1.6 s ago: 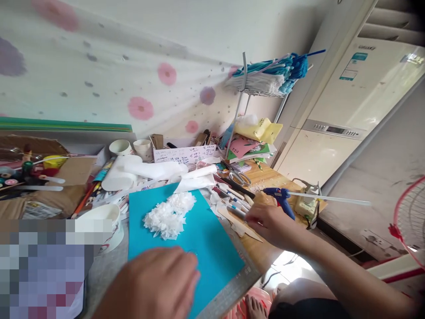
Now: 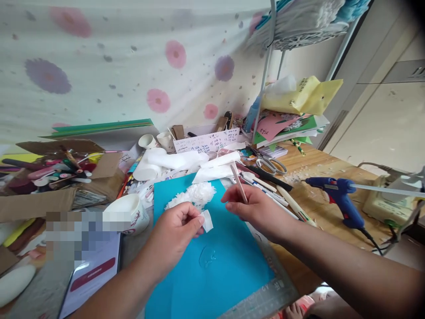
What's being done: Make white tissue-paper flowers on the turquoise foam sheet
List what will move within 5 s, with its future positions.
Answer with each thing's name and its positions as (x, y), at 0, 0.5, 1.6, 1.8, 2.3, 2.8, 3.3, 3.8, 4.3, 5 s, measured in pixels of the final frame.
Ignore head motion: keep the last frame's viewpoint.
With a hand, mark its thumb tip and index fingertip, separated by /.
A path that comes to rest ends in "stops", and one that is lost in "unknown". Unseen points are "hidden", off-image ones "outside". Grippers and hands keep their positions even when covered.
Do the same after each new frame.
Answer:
pointed wooden craft stick: (239, 184) (221, 201) (243, 194) (241, 195) (231, 210) (228, 210) (239, 228) (287, 241) (254, 199) (229, 206)
small white tissue piece: (207, 221) (200, 217) (214, 234) (215, 234) (215, 240) (214, 243) stops
small white tissue piece: hidden hidden hidden hidden hidden hidden hidden hidden (244, 206) (210, 225)
left hand: (207, 215)/(202, 226) (201, 218)/(199, 227) (203, 233)/(207, 242) (202, 235)/(207, 243) (201, 237)/(203, 248) (204, 236)/(206, 245) (211, 247)/(214, 240) (203, 235)/(205, 243) (203, 226)/(206, 229) (206, 227)/(211, 218)
right hand: (223, 209)/(223, 207) (202, 225)/(204, 223) (227, 185)/(226, 210) (220, 198)/(225, 209) (211, 223)/(216, 225) (208, 222)/(216, 223) (235, 236)/(231, 238) (287, 247)/(293, 257) (250, 209)/(245, 207) (214, 223)/(216, 227)

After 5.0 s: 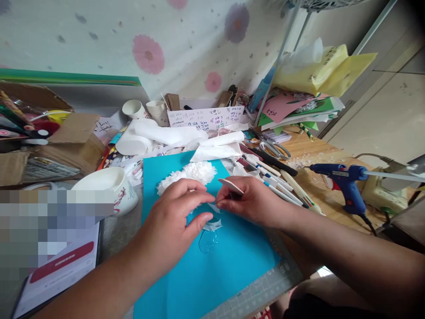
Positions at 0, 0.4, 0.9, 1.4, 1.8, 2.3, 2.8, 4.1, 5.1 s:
pointed wooden craft stick: (234, 188) (245, 176) (224, 186) (218, 188) (217, 187) (216, 190) (217, 190) (256, 188) (287, 201)
small white tissue piece: (214, 206) (201, 212) (200, 224) (205, 232) (205, 231) (206, 232) (209, 231) (204, 227) (204, 227)
left hand: (209, 210)/(215, 199) (192, 207)/(193, 218) (188, 224)/(190, 236) (199, 229)/(198, 242) (196, 227)/(198, 240) (197, 226)/(199, 233) (199, 225)/(198, 230) (194, 221)/(195, 232) (217, 229)/(227, 243)
right hand: (218, 205)/(220, 209) (233, 160)/(221, 188) (205, 194)/(211, 205) (200, 196)/(208, 211) (200, 192)/(208, 207) (200, 194)/(208, 209) (201, 193)/(210, 207) (265, 190)/(262, 195) (265, 203)/(259, 226)

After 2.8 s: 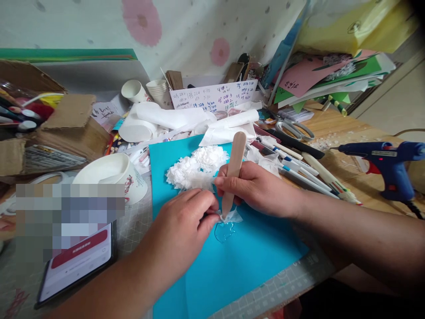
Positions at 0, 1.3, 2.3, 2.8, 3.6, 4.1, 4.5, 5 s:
pointed wooden craft stick: (232, 175) (274, 173) (328, 187) (326, 199) (287, 204) (313, 207) (303, 189) (279, 157)
small white tissue piece: hidden hidden (261, 233) (257, 230) (247, 221) (237, 219) stops
left hand: (212, 213)/(213, 218) (209, 210)/(210, 222) (235, 218)/(246, 233) (233, 214)/(242, 223) (223, 209)/(226, 215) (221, 210)/(223, 218) (216, 207)/(222, 215) (215, 200)/(219, 201)
right hand: (214, 179)/(225, 195) (285, 174)/(281, 180) (299, 189)/(287, 215) (292, 216)/(291, 217) (261, 219)/(255, 214) (277, 218)/(273, 217) (280, 192)/(277, 195) (274, 167)/(268, 161)

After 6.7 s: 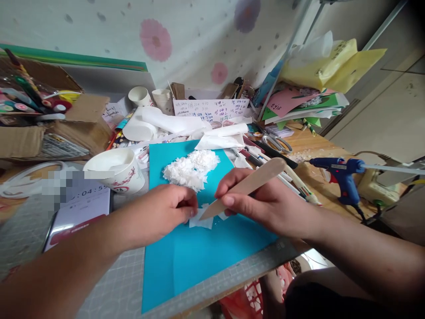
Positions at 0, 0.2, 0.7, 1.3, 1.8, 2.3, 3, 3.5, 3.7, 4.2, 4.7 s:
pointed wooden craft stick: (243, 188) (231, 194) (249, 170) (228, 195) (231, 187) (284, 151) (249, 172) (219, 197) (214, 198) (260, 176) (226, 189)
small white tissue piece: (201, 219) (204, 220) (199, 217) (202, 217) (205, 217) (210, 221) stops
small white tissue piece: hidden hidden hidden hidden hidden hidden (243, 191) (214, 217) (214, 218) (213, 211) (215, 210)
left hand: (197, 211)/(194, 219) (201, 213)/(199, 219) (201, 209)/(194, 218) (204, 208)/(200, 212) (200, 210)/(199, 212) (202, 215)/(194, 218) (203, 207)/(206, 215) (195, 211)/(199, 215) (206, 210)/(205, 208) (205, 209)/(202, 212) unknown
right hand: (221, 202)/(222, 202) (211, 207)/(210, 211) (227, 177)/(229, 185) (209, 207)/(208, 211) (210, 199)/(214, 208) (255, 155)/(261, 169) (248, 185)/(254, 188) (222, 208)/(231, 210) (220, 210)/(228, 212) (237, 173)/(236, 197) (201, 199)/(207, 209)

